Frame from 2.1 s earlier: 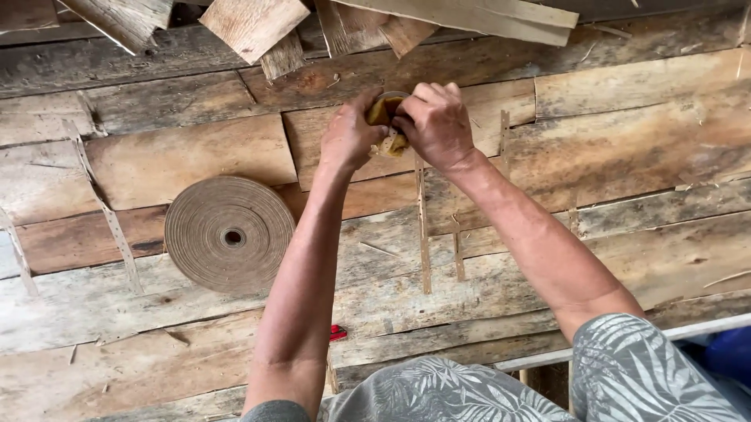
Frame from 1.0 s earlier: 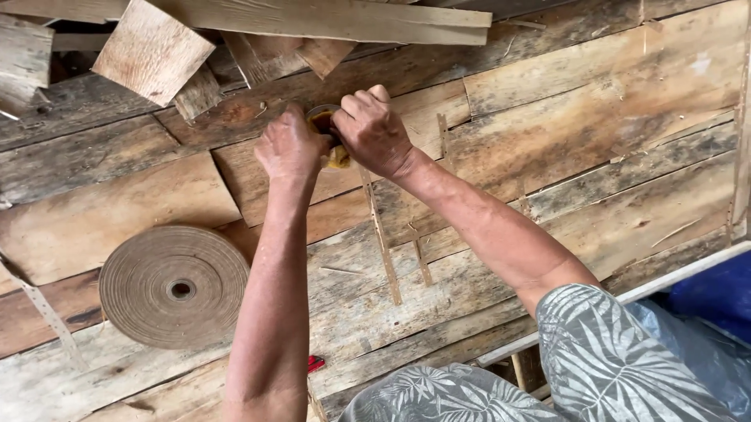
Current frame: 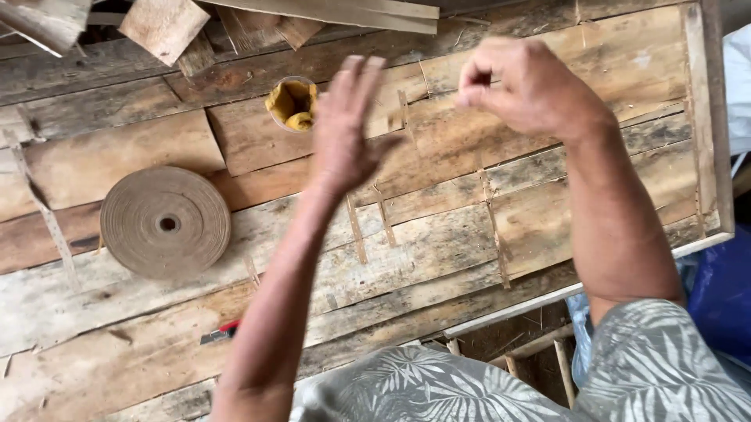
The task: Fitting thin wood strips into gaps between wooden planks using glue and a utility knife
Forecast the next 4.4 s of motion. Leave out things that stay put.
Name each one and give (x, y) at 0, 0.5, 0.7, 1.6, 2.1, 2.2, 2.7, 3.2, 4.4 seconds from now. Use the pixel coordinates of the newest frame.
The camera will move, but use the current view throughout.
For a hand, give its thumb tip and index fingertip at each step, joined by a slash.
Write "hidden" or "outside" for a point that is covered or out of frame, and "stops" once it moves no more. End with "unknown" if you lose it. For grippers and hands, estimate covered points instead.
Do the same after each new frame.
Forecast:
strip of perforated brown tape: (460, 98) (510, 178) (516, 154) (472, 90) (451, 90) (449, 99) (415, 110) (432, 108) (432, 74)
left hand: (406, 135)/(380, 57) (485, 210)/(485, 204) (500, 190)/(496, 183) (470, 132)/(460, 125) (460, 127)/(455, 123) (460, 126)/(455, 122) (447, 138)/(440, 131) (455, 144)/(446, 140) (442, 107)/(440, 102)
right hand: (459, 97)/(475, 102) (539, 149)/(540, 146) (542, 115)/(544, 115) (478, 54)/(479, 52) (441, 61)/(446, 58) (429, 81)/(432, 75) (401, 98)/(393, 58) (422, 76)/(424, 79) (419, 47)/(434, 39)

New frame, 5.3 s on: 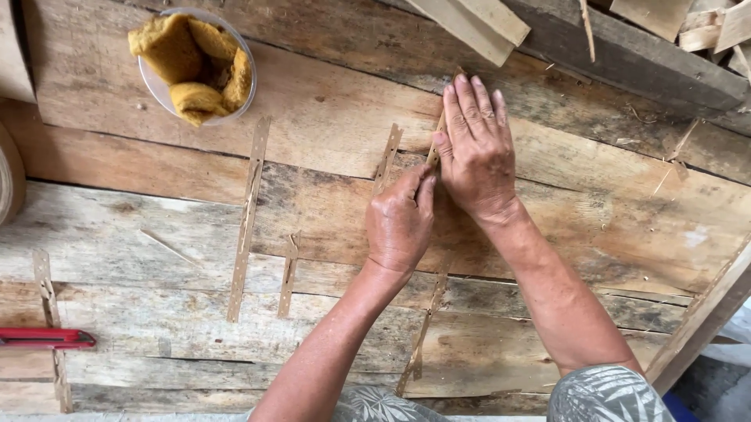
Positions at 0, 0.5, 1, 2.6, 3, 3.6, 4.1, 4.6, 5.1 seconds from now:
strip of perforated brown tape: (441, 127) (442, 124) (448, 112) hidden hidden hidden hidden hidden (435, 139)
left hand: (432, 178)/(429, 165) (423, 187)/(424, 165) (388, 218)/(387, 198) (125, 418)/(92, 418) (165, 409)/(145, 404) (234, 411)/(227, 397) outside/(338, 396) outside outside
right hand: (435, 129)/(449, 89) (420, 145)/(447, 88) (400, 185)/(435, 126) unknown

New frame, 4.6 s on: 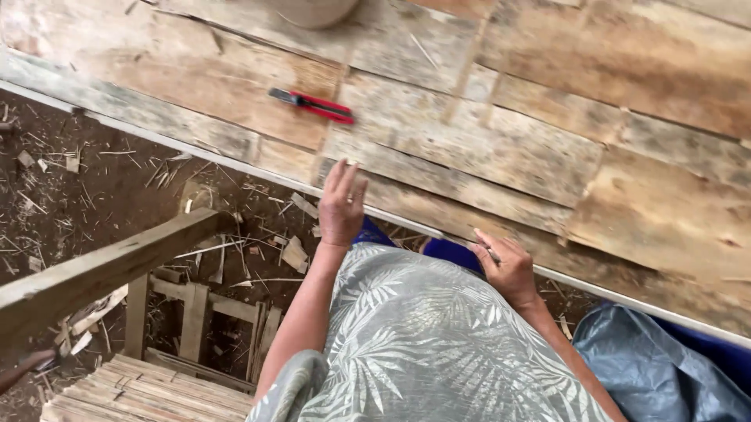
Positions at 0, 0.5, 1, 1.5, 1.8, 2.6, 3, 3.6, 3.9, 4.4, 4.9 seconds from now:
large roll of brown paper tape: (315, 9) (315, 9) outside outside outside outside outside outside stops
strip of perforated brown tape: hidden hidden hidden outside (272, 8) outside outside outside outside outside outside
left hand: (368, 181)/(359, 161) outside outside outside (226, 33)/(233, 32) (284, 5)/outside outside outside outside outside outside
right hand: (470, 246)/(472, 232) (358, 92)/(360, 80) (263, 12)/outside (384, 28)/outside outside (415, 36)/(418, 23) (312, 82)/(315, 72) outside outside outside outside

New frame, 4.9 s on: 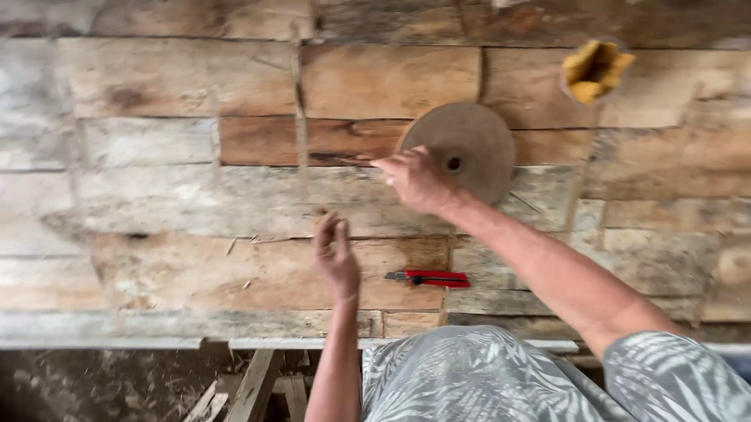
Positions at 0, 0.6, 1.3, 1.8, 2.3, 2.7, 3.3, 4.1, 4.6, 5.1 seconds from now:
large roll of brown paper tape: (456, 159) (456, 159) (456, 159) (445, 163) (422, 178) (357, 216) stops
strip of perforated brown tape: (349, 188) (442, 247) (544, 253) (572, 100) (578, 70) (577, 72) (589, 76) (595, 68) hidden hidden
left hand: (344, 225)/(336, 213) (434, 274)/(410, 205) (475, 274)/(462, 236) (526, 151)/(514, 107) (486, 163)/(476, 135) (424, 202)/(404, 175) (571, 73)/(617, 46) (559, 78)/(611, 64) (559, 76)/(607, 58) (447, 89)/(463, 43)
right hand: (387, 181)/(374, 168) (462, 227)/(454, 234) (625, 240)/(610, 235) (595, 70)/(600, 70) (587, 66)/(597, 49) (602, 71)/(595, 58) (601, 56)/(600, 63) (608, 51)/(614, 55) unknown

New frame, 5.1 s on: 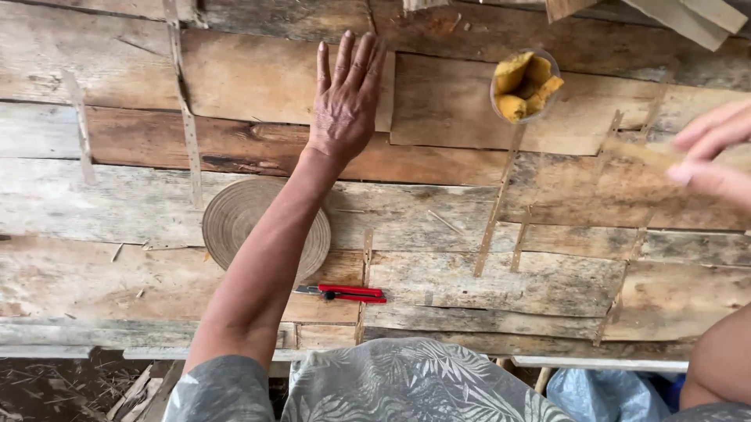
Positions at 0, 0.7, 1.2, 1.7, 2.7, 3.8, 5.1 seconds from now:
strip of perforated brown tape: hidden (482, 170) (394, 106) (394, 110) (391, 121) (402, 111) (402, 106)
left hand: (365, 91)/(381, 41) (387, 90)/(371, 46) (381, 83)/(358, 34) (384, 89)/(359, 36) (387, 86)/(361, 34) (376, 92)/(366, 39) (400, 129)/(363, 38)

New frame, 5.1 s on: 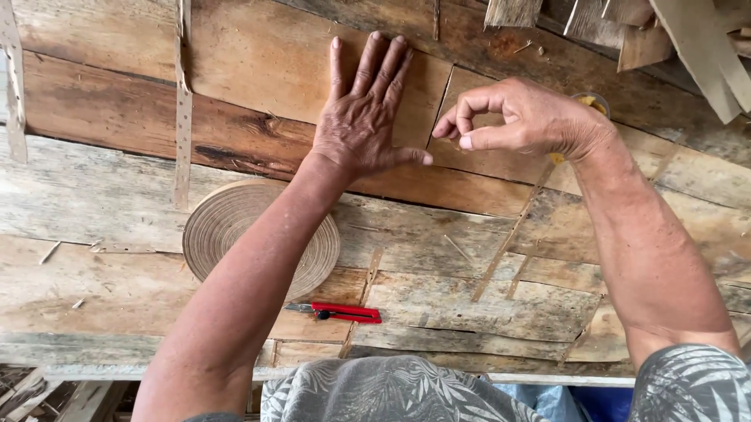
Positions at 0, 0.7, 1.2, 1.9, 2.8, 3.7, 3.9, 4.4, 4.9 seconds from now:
strip of perforated brown tape: (451, 141) (449, 135) (437, 164) (429, 142) (434, 119) (439, 103) stops
left hand: (439, 163)/(410, 47) (430, 131)/(412, 50) (430, 137)/(410, 54) (429, 164)/(410, 53) (425, 157)/(411, 49) (423, 152)/(408, 47) stops
right hand: (465, 143)/(472, 140) (480, 129)/(483, 129) (465, 151)/(469, 150) (454, 119)/(460, 117) (458, 96)/(461, 92) (457, 52)/(473, 55) (456, 50)/(472, 51) (457, 49)/(461, 52) (425, 106)/(450, 60)

